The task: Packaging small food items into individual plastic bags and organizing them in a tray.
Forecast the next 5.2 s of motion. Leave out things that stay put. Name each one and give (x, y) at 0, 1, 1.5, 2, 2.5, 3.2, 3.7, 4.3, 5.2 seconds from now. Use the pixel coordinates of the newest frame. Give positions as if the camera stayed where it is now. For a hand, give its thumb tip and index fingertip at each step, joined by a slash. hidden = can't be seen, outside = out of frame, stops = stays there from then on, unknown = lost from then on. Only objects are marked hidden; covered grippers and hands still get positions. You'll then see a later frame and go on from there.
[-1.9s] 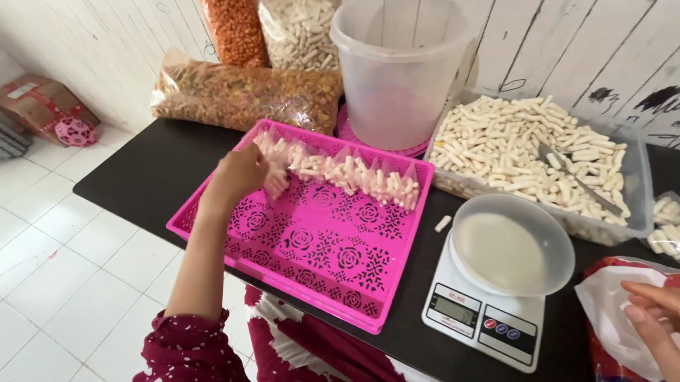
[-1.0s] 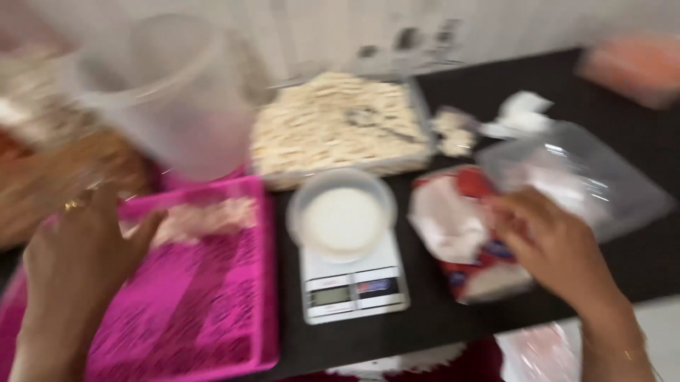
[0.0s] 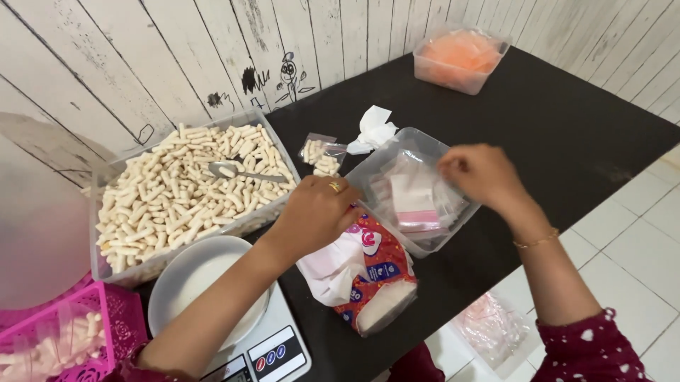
small zip bag of white snack sticks: hidden (186, 158) (177, 160) (169, 156) (175, 159) (177, 161) (185, 165) (190, 175) (132, 162)
left hand: (362, 211)/(354, 201) (176, 152)/(179, 155) (173, 151)/(176, 147) (166, 154)/(169, 147) (183, 156)/(176, 148) (169, 159)/(175, 165) (178, 169)/(178, 182) (186, 179)/(178, 160) (166, 152)/(139, 158)
right hand: (446, 169)/(440, 170) (187, 136)/(181, 131) (178, 150)/(173, 149) (170, 160)/(170, 155) (170, 150)/(177, 166) (177, 154)/(173, 148) (196, 155)/(187, 166) (189, 183)/(185, 175) (269, 172)/(272, 173)

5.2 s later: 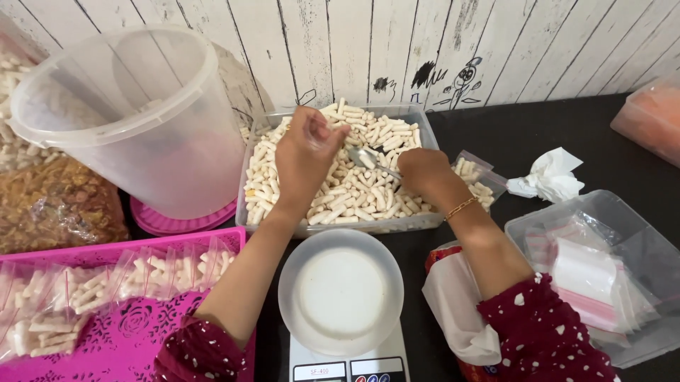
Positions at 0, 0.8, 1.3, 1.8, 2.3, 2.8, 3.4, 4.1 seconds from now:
small zip bag of white snack sticks: (318, 132) (302, 124) (330, 144) (331, 152) (328, 152) (330, 149) (326, 139) (322, 139)
metal spoon: (380, 166) (370, 141) (382, 155) (389, 147) (398, 131) (364, 118) (395, 101) (382, 158)
left hand: (351, 132)/(325, 129) (332, 114)/(306, 117) (347, 154)/(327, 146) (341, 164)/(321, 154) (341, 164)/(319, 160) (359, 158)/(326, 152) (359, 146)/(335, 143) (353, 146)/(327, 143)
right hand: (408, 177)/(409, 179) (392, 147)/(403, 146) (404, 153)/(391, 153) (404, 132)/(398, 137) (425, 109)/(416, 117) (384, 97)/(377, 107) (437, 71)/(422, 83) (404, 130)/(394, 143)

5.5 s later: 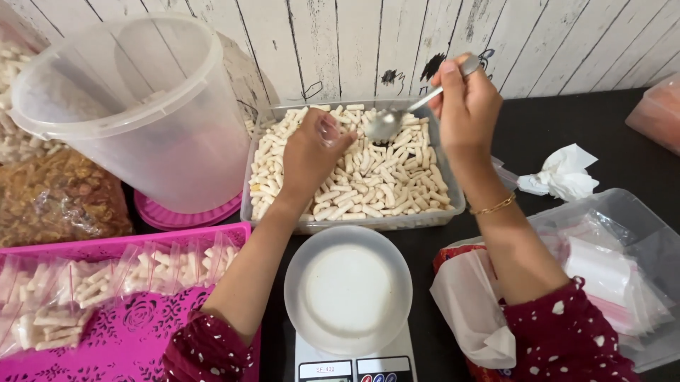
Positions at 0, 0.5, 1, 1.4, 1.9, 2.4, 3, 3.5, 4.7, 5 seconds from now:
metal spoon: (416, 105) (393, 137) (392, 143) (415, 92) (360, 104) (358, 104) (366, 108) (407, 142) (383, 98) (381, 103)
left hand: (359, 138)/(333, 129) (358, 134)/(332, 127) (351, 133)/(327, 125) (353, 134)/(330, 130) (356, 134)/(329, 132) (349, 134)/(328, 133) (363, 132)/(339, 125) (355, 128)/(330, 122) (363, 134)/(340, 132) (369, 134)/(350, 121)
right hand: (450, 61)/(432, 87) (412, 114)/(401, 124) (414, 121)/(401, 133) (450, 71)/(437, 79) (387, 95)/(374, 101) (393, 94)/(380, 102) (405, 88)/(392, 100) (414, 112)/(410, 126) (405, 81)/(395, 94) (411, 79)/(397, 94)

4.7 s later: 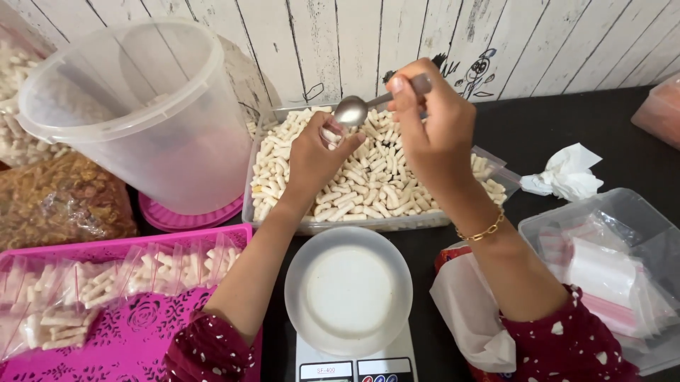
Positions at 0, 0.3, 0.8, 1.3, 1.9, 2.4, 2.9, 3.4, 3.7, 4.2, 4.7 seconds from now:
small zip bag of white snack sticks: (333, 137) (336, 139) (347, 156) (360, 154) (340, 231) (342, 248) (329, 268) (339, 252) (341, 250) (168, 359) (73, 339)
metal spoon: (378, 100) (377, 104) (427, 75) (408, 162) (397, 170) (389, 177) stops
left hand: (363, 135)/(341, 134) (370, 135)/(350, 122) (353, 124)/(367, 122) (363, 135)/(360, 106) (339, 214)/(332, 200) (288, 207)/(293, 200) (273, 202)/(282, 196) (332, 234)/(328, 210) (338, 239)/(337, 224) (161, 333)/(176, 305) (45, 327)/(37, 350)
right hand: (403, 82)/(393, 95) (409, 80)/(396, 95) (471, 41)/(454, 59) (429, 154)/(425, 160) (359, 188)/(347, 181) (366, 227)/(361, 229) (373, 233)/(368, 226) (360, 228)/(357, 217) (352, 224)/(358, 215) (377, 325)/(376, 292) (398, 372)/(390, 344)

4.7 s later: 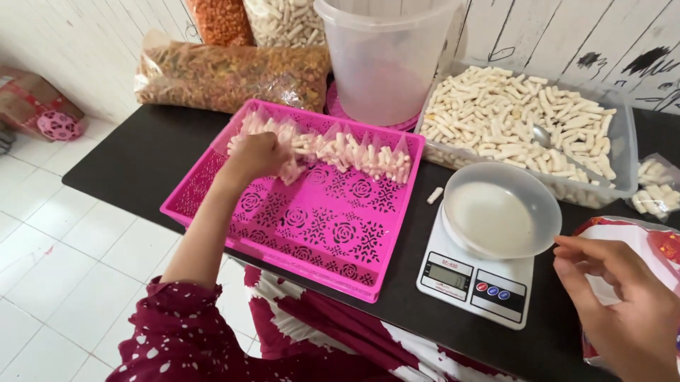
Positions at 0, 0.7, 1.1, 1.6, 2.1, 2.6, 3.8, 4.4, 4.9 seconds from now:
small empty clear zip bag: hidden hidden hidden hidden hidden outside outside outside (540, 89)
left hand: (280, 151)/(273, 164) (302, 169)/(298, 157) (393, 148)/(379, 110) outside outside outside outside outside (536, 75)/(532, 78)
right hand: (562, 259)/(560, 239) (584, 292)/(582, 276) outside outside (670, 292)/outside outside outside outside (625, 52)/(630, 35)

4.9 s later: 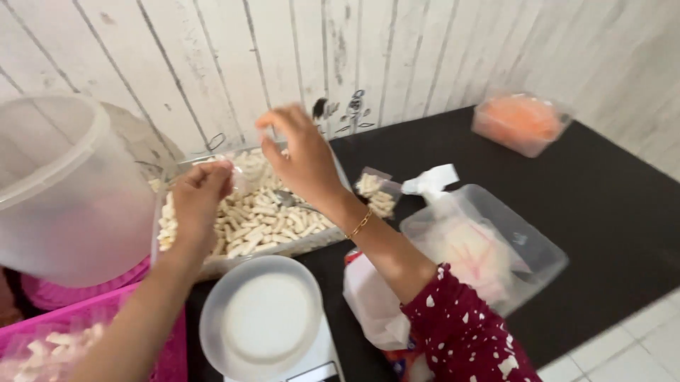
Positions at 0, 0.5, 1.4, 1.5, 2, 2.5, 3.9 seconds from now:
small empty clear zip bag: (241, 174) (243, 185) (238, 187) (240, 188) (243, 186) (248, 184) (224, 190)
left hand: (228, 166)/(228, 168) (250, 181)/(245, 178) (238, 179)/(236, 172) (241, 178)/(237, 174) (243, 184)/(236, 184) (249, 197)/(240, 179) (256, 193)/(226, 187)
right hand: (262, 137)/(255, 124) (242, 177)/(244, 175) (241, 192)/(239, 180) (239, 199)/(242, 180) (254, 185)/(243, 180) (257, 185)/(254, 184) (314, 185)/(314, 189)

